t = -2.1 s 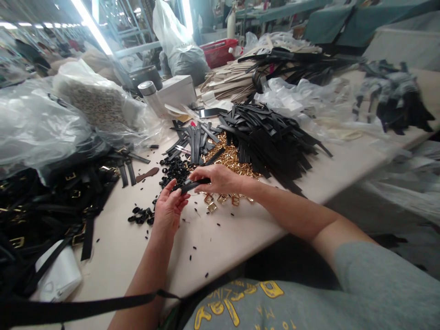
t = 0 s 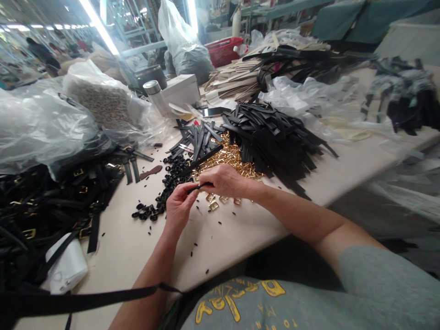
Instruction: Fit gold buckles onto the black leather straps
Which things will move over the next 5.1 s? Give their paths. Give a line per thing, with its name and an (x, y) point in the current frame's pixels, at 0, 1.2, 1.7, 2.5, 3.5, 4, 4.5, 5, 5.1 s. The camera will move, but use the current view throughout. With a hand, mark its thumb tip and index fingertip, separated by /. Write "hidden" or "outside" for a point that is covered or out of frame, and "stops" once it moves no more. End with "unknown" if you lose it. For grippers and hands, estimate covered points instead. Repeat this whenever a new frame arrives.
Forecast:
short black leather strap: (201, 186) (197, 186) (197, 172) (198, 178) (198, 183) (197, 186) stops
left hand: (197, 191)/(196, 186) (190, 186)/(191, 192) (160, 169)/(159, 174) (175, 179)/(171, 182) (191, 187)/(188, 184) (193, 186)/(188, 187) (189, 185)/(185, 187) stops
right hand: (201, 186)/(205, 187) (195, 191)/(196, 186) (204, 176)/(210, 183) (201, 177)/(204, 178) (196, 186)/(194, 178) (196, 181)/(191, 171) (199, 191)/(200, 182) (195, 191)/(195, 185) (196, 191)/(194, 184)

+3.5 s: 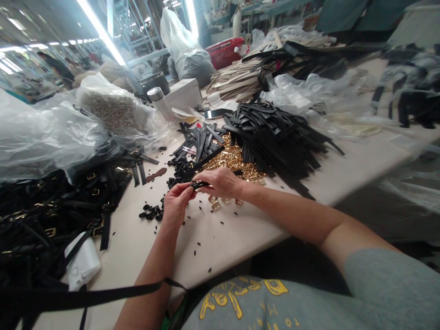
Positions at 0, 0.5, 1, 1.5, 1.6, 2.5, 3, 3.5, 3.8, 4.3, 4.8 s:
short black leather strap: (199, 184) (199, 187) (200, 186) (196, 188) (198, 188) (213, 161) (211, 158) (211, 159) (210, 161) (205, 165) (200, 172)
gold buckle: hidden hidden hidden hidden hidden hidden hidden hidden (195, 158) (187, 170) (187, 176)
left hand: (193, 188)/(190, 185) (194, 187)/(190, 188) (191, 186)/(188, 188) (190, 186)/(188, 189) (190, 186)/(187, 189) (201, 195)/(196, 195) (185, 169)/(184, 169) (192, 161)/(190, 163) (193, 168)/(194, 166) (189, 170)/(185, 166) (182, 181)/(179, 182)
right hand: (198, 187)/(196, 179) (198, 183)/(194, 172) (201, 192)/(202, 183) (197, 192)/(197, 186) (197, 192)/(197, 185) (212, 160)/(214, 161) (213, 159)/(215, 160) (213, 159)/(215, 160) (213, 161)/(215, 160) (209, 164)/(211, 164) (204, 174)/(205, 172)

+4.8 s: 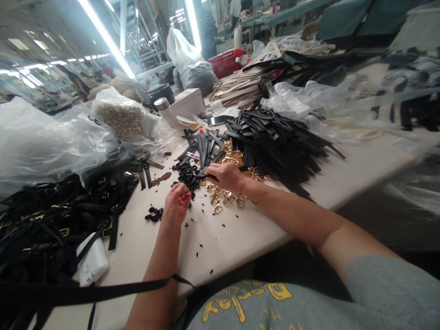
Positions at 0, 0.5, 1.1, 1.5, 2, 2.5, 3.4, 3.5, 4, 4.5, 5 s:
short black leather strap: (202, 176) (197, 184) (198, 183) (199, 183) (202, 185) (203, 184) (196, 185) (198, 186) (202, 181) (205, 186) (201, 189)
gold buckle: (190, 180) (189, 185) (188, 181) (190, 184) (197, 185) (200, 184) (197, 184) (198, 185) (202, 180) (201, 187) (202, 189)
left hand: (186, 185)/(183, 185) (190, 185)/(186, 183) (186, 185)/(183, 184) (190, 186)/(186, 187) (196, 188)/(193, 187) (196, 189)/(193, 189) (196, 186)/(191, 186) (197, 186)/(193, 186) (193, 187)/(196, 184) (203, 193)/(201, 186) (201, 191)/(201, 187)
right hand: (206, 177)/(207, 176) (202, 184)/(203, 183) (202, 184)/(203, 182) (202, 184)/(203, 183) (201, 187)/(201, 184) (207, 186)/(207, 186) (202, 188)/(204, 188) (201, 189)/(204, 188) (204, 183)/(210, 184) (205, 190)/(207, 190) (206, 189)/(210, 190)

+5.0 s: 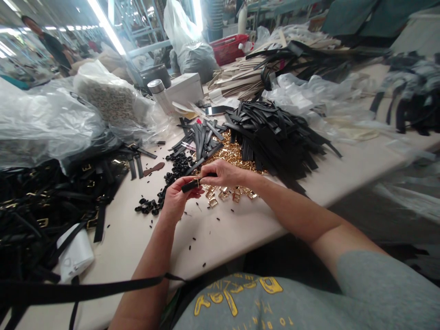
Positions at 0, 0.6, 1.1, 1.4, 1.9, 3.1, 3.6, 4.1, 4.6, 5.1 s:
short black leather strap: (197, 182) (193, 180) (196, 170) (194, 159) (186, 156) (184, 167) (183, 170) (185, 175) stops
gold buckle: (198, 182) (195, 178) (194, 176) (196, 175) (199, 172) (197, 176) (198, 180) hidden hidden hidden
left hand: (196, 183)/(197, 179) (194, 183)/(192, 183) (196, 181)/(195, 178) (202, 180)/(202, 181) (138, 193)/(137, 194) (187, 181)/(183, 180) (189, 182)/(183, 181) (190, 184)/(189, 181) (193, 187)/(192, 182) (192, 188)/(190, 182)
right hand: (202, 182)/(206, 183) (200, 173)/(202, 173) (192, 181)/(192, 177) (194, 176)/(192, 179) (196, 172)/(200, 179) (195, 180)/(200, 186) (197, 185)/(201, 190) (198, 188)/(204, 189) stops

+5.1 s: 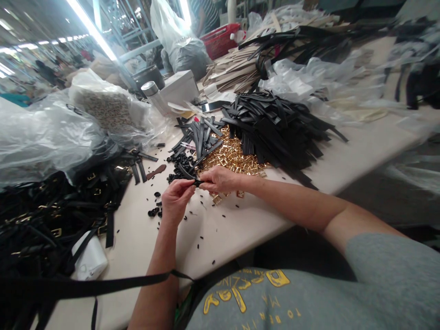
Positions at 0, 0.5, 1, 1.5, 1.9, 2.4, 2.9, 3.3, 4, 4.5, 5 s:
short black leather strap: (188, 176) (188, 176) (191, 179) (191, 179) (180, 168) (186, 181) (177, 175) (177, 178) (103, 201) hidden hidden
left hand: (195, 188)/(192, 182) (192, 186)/(190, 182) (198, 186)/(194, 181) (198, 185)/(195, 181) (185, 179)/(187, 180) (188, 180)/(190, 182) (193, 179)/(193, 177) (193, 178)/(197, 183) (90, 193)/(98, 202) (140, 186)/(137, 181) (171, 179)/(165, 172)
right hand: (201, 187)/(208, 190) (199, 188)/(207, 191) (201, 186)/(206, 191) (202, 189)/(198, 190) (196, 183)/(198, 187) (199, 190)/(200, 193) (198, 185)/(204, 190) (192, 186)/(201, 191) (202, 171)/(204, 170) (202, 171)/(207, 173) (211, 158)/(205, 150)

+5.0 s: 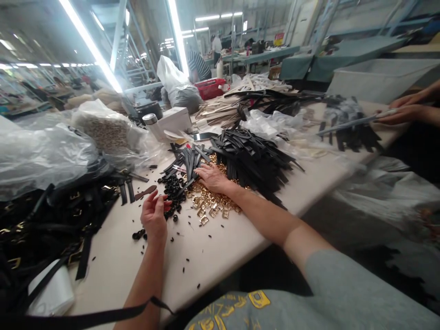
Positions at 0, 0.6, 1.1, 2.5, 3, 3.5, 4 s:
short black leather strap: hidden (179, 188) (184, 197) (177, 192) (187, 197) (188, 199) (192, 200)
left hand: (163, 198)/(157, 191) (171, 196)/(169, 193) (170, 198)/(167, 191) (178, 200)/(180, 199) (174, 199)/(172, 198) (177, 200)/(174, 200) (185, 204)/(186, 201)
right hand: (200, 180)/(195, 173) (196, 184)/(193, 185) (188, 201)/(185, 194) (189, 191)/(196, 197) (189, 199)/(191, 195) (186, 202)/(187, 198) (189, 202)/(190, 202)

